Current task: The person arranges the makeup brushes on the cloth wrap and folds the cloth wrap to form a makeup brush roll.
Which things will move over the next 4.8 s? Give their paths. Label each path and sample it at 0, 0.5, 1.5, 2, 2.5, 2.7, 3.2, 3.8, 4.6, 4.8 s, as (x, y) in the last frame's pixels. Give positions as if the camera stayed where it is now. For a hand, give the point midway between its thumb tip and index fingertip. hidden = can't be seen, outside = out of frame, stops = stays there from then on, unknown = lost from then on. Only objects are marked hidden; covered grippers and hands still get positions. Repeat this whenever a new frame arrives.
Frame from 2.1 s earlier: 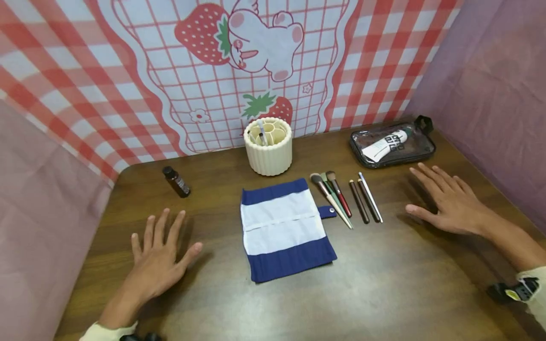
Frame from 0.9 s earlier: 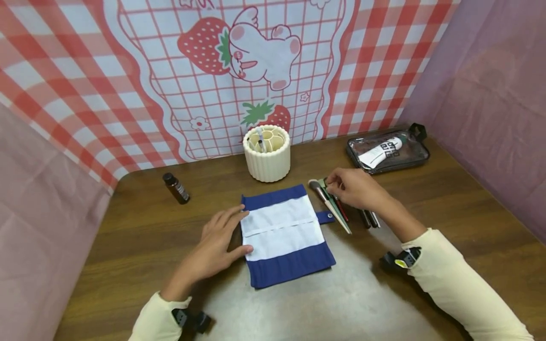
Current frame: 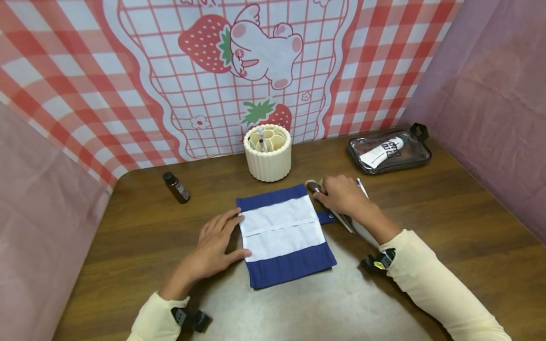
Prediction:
cream-handled makeup brush: (330, 207) (320, 187) (259, 196) (252, 202) (253, 215) (252, 220) (255, 233) (255, 238) stops
right hand: (320, 197) (307, 169) (256, 172) (251, 180) (250, 189) (248, 194) (250, 215) (252, 219) (322, 182) (327, 186)

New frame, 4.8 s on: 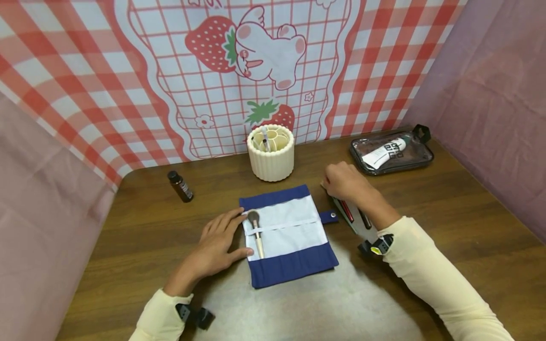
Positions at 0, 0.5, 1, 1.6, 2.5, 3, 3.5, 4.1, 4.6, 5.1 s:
green makeup brush: (340, 210) (337, 208) (329, 200) (320, 182) (275, 193) (274, 195) (272, 207) (272, 219) (274, 229) (275, 230)
right hand: (329, 184) (325, 191) (321, 184) (306, 164) (278, 169) (275, 169) (268, 179) (268, 196) (268, 210) (277, 201)

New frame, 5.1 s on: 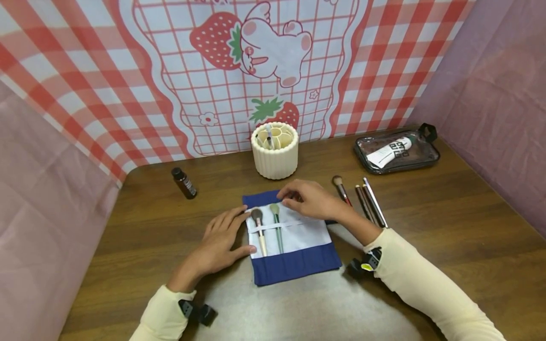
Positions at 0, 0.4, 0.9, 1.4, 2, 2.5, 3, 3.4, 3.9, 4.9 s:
red-handled makeup brush: (345, 196) (345, 196) (347, 201) (346, 201) (342, 196) (332, 189) (322, 184) (311, 186) (295, 190) (287, 209)
right hand: (281, 200) (319, 178) (343, 184) (341, 193) (335, 182) (327, 169) (320, 162) (308, 165) (290, 168) (283, 189)

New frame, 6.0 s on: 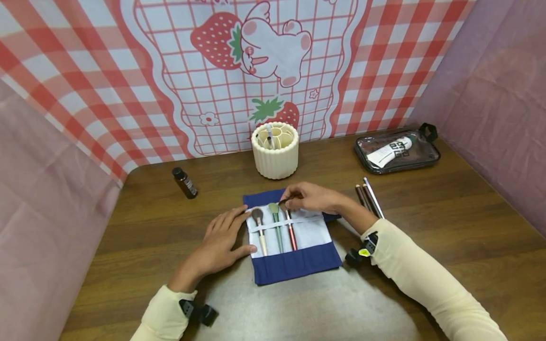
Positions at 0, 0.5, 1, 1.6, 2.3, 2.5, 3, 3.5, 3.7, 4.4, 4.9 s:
slim brown makeup brush: (362, 199) (362, 199) (362, 199) (362, 199) (367, 208) (365, 206) (360, 205) (352, 198) (343, 191) (310, 184) (299, 198)
right hand: (284, 204) (286, 209) (287, 199) (338, 179) (364, 190) (361, 194) (356, 193) (344, 183) (337, 178) (308, 168) (297, 183)

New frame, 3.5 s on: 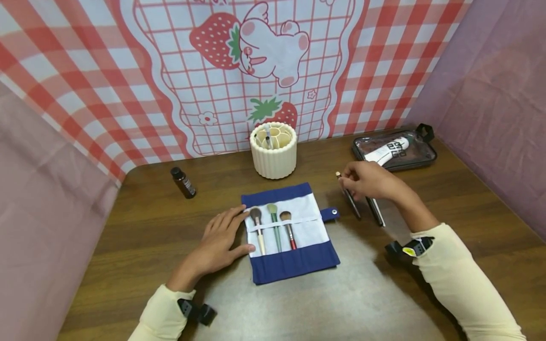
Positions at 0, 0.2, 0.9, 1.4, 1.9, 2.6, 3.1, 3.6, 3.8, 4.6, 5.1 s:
slim brown makeup brush: (349, 196) (341, 190) (308, 183) (297, 197) (297, 216) (300, 227) stops
slim black makeup brush: (374, 209) (374, 209) (374, 209) (374, 209) (374, 209) (374, 209) (374, 209) (374, 209) (374, 209) (363, 200) (342, 184)
right hand: (341, 182) (335, 177) (306, 167) (295, 183) (293, 199) (296, 213) (302, 201) (351, 178) (368, 184) (358, 194) (334, 174)

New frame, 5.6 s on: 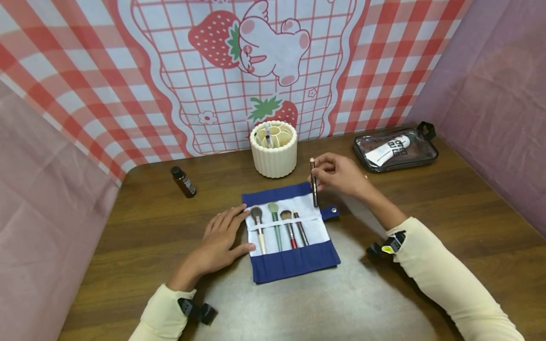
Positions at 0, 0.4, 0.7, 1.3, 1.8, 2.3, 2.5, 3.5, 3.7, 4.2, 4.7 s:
slim black makeup brush: (314, 184) (303, 190) (303, 195) (303, 201) (303, 208) (304, 216) (306, 221) (307, 226) stops
slim white makeup brush: (374, 199) (374, 199) (374, 199) (374, 199) (374, 199) (374, 199) (374, 199) (374, 199) (374, 199) (375, 196) (347, 184)
right hand: (312, 170) (301, 177) (300, 179) (300, 185) (300, 192) (300, 201) (300, 204) (324, 186) (351, 178) (363, 186) (339, 168)

